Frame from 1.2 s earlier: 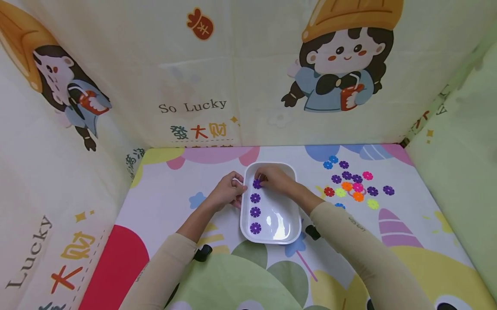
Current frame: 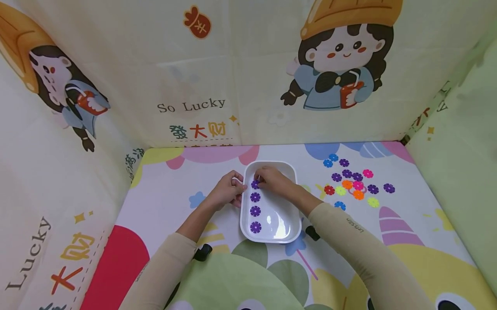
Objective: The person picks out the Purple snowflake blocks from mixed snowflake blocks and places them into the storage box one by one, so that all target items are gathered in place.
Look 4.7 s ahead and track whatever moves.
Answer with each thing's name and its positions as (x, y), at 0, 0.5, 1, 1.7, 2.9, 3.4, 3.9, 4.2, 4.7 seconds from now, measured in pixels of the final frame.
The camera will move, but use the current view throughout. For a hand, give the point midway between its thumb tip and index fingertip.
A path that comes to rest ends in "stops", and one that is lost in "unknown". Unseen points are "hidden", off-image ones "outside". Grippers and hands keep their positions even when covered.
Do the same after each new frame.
right hand: (256, 183) (257, 182) (271, 180) (314, 173) (338, 179) (338, 178) (336, 177) (335, 177) (329, 178)

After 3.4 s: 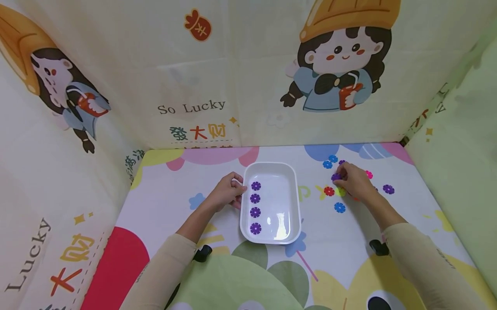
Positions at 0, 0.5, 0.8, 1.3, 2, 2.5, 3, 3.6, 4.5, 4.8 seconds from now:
purple snowflake block: (335, 177) (334, 177) (332, 177) (326, 178) (298, 182) (278, 199) (268, 214) (267, 223) (267, 228) (268, 228)
right hand: (338, 179) (336, 179) (335, 178) (328, 179) (298, 184) (277, 201) (266, 216) (265, 225) stops

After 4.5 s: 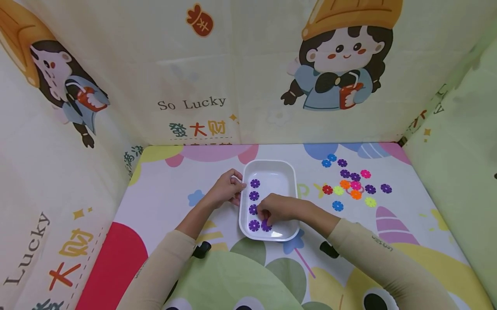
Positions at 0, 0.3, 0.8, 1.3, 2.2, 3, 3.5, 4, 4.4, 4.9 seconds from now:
right hand: (264, 227) (264, 226) (264, 220) (277, 206) (331, 166) (341, 162) (342, 163) (342, 163) (344, 161) (347, 161)

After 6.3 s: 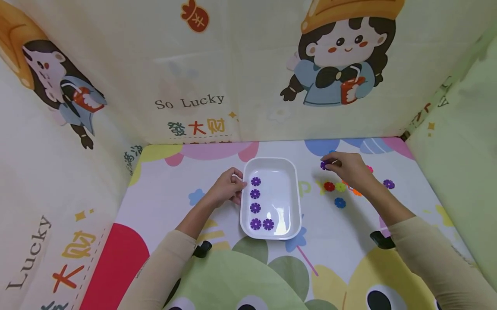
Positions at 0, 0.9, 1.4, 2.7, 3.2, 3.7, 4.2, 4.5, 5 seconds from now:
purple snowflake block: (325, 164) (286, 184) (273, 193) (267, 208) stops
right hand: (325, 166) (285, 184) (270, 194) (264, 209) (265, 209) (265, 209) (266, 204) (268, 201) (281, 192)

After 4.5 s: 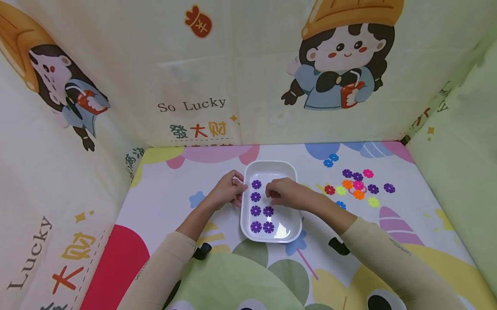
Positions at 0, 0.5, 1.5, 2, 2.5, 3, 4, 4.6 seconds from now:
right hand: (268, 204) (281, 195) (336, 168) (346, 170) (349, 173) (349, 173) (346, 172) (344, 171)

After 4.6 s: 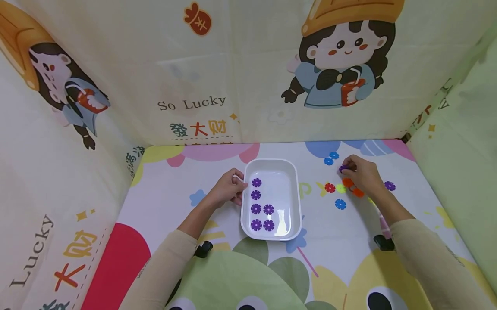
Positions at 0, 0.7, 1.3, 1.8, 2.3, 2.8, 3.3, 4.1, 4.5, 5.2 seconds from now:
purple snowflake block: (343, 169) (327, 166) (309, 169) (287, 175) (275, 183) (268, 190) (268, 193) stops
right hand: (344, 169) (330, 167) (310, 168) (287, 175) (273, 184) (266, 191) (266, 194) (266, 195) (265, 195) (268, 191)

